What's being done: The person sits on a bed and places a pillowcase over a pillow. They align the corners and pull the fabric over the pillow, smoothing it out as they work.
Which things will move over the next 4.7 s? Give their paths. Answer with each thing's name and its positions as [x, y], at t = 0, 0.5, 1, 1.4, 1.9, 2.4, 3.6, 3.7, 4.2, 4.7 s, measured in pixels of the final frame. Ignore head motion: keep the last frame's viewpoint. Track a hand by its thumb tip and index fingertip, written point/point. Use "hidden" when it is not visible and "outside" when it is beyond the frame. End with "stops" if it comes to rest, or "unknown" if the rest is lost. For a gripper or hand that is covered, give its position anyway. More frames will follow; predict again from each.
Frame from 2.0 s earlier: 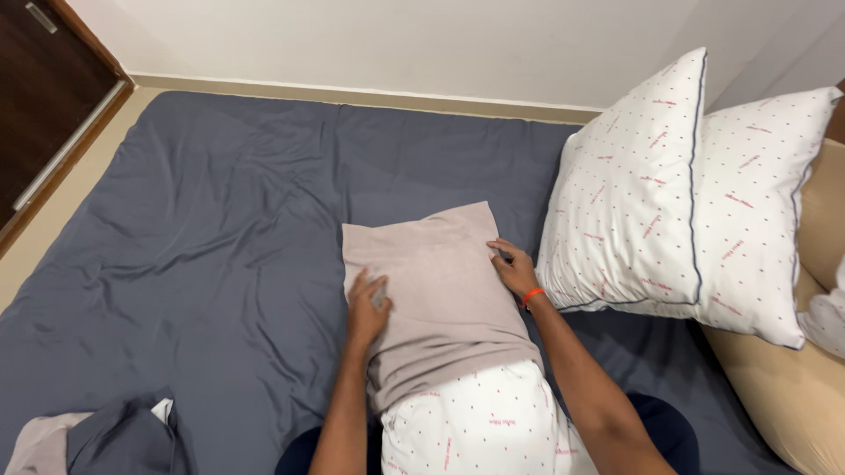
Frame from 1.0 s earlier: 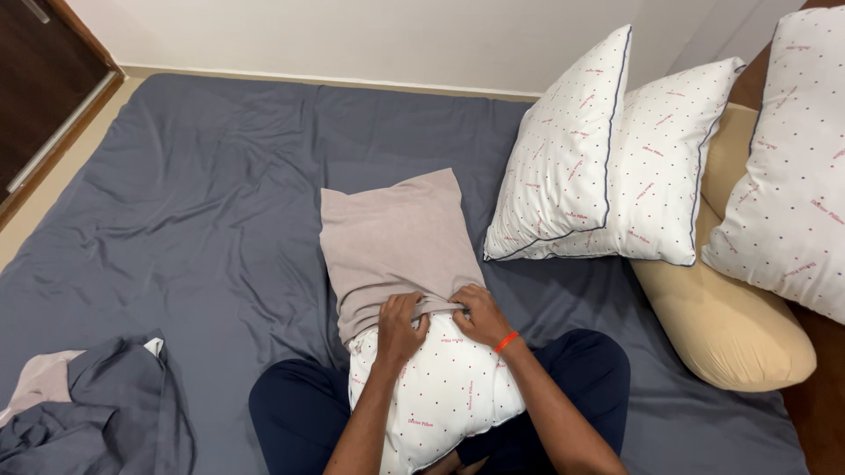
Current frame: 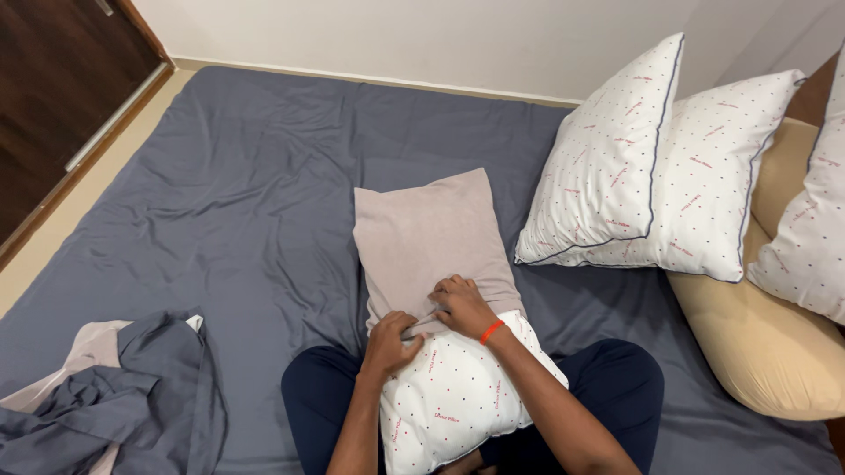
left hand: [419, 337]/[414, 325] [401, 308]/[400, 304] [384, 328]/[385, 327] [396, 331]/[394, 314] [397, 317]/[391, 324] [465, 307]/[456, 288] [466, 255]/[459, 244] [464, 255]/[459, 250] stops
right hand: [435, 316]/[430, 300] [443, 308]/[437, 309] [414, 323]/[415, 308] [412, 316]/[409, 313] [426, 310]/[426, 308] [500, 284]/[501, 281] [487, 248]/[481, 242] [483, 250]/[480, 247] [487, 252]/[482, 247] [491, 256]/[490, 254]

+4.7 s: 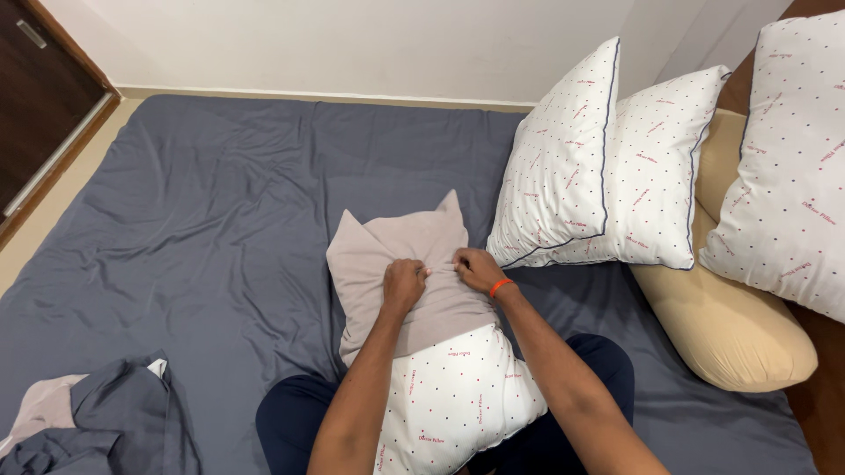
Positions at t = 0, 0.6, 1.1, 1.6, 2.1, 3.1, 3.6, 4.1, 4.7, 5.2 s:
white dotted pillow: [450, 392] [444, 395] [437, 398] [441, 397] [434, 400] [430, 397] [436, 389] [448, 390] [444, 392] [453, 374]
left hand: [430, 270]/[424, 268] [363, 295]/[368, 282] [347, 307]/[348, 305] [361, 298]/[358, 285] [357, 308]/[351, 305] [350, 314]/[348, 303] [387, 304]/[380, 290] [416, 287]/[413, 267] [388, 307]/[371, 292] [374, 301]/[360, 298]
right hand: [459, 267]/[457, 264] [458, 264]/[457, 263] [417, 272]/[412, 263] [421, 275]/[417, 275] [386, 290]/[379, 283] [382, 301]/[373, 297] [456, 258]/[444, 247] [464, 266]/[461, 267] [462, 273]/[471, 260] [443, 258]/[446, 231]

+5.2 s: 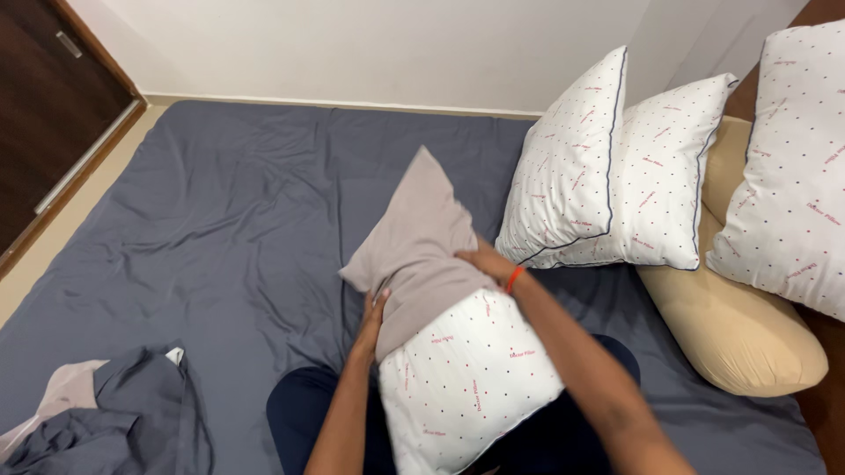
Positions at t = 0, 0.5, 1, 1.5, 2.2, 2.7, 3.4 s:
pinkish-beige pillowcase: [419, 257] [450, 243] [436, 284] [419, 274] [410, 278] stops
white dotted pillow: [462, 367] [465, 356] [452, 390] [455, 382] [446, 382] stops
left hand: [386, 294]/[372, 293] [381, 299]/[401, 308] [364, 288]/[364, 296] [370, 277]/[349, 270] [395, 295]/[384, 280] [396, 303]/[391, 306] [396, 311]/[390, 311]
right hand: [454, 253]/[457, 228] [395, 268]/[410, 225] [427, 280]/[453, 259] [465, 262]/[476, 247] [436, 277]/[435, 272] [430, 289]/[428, 276] [433, 296]/[424, 283]

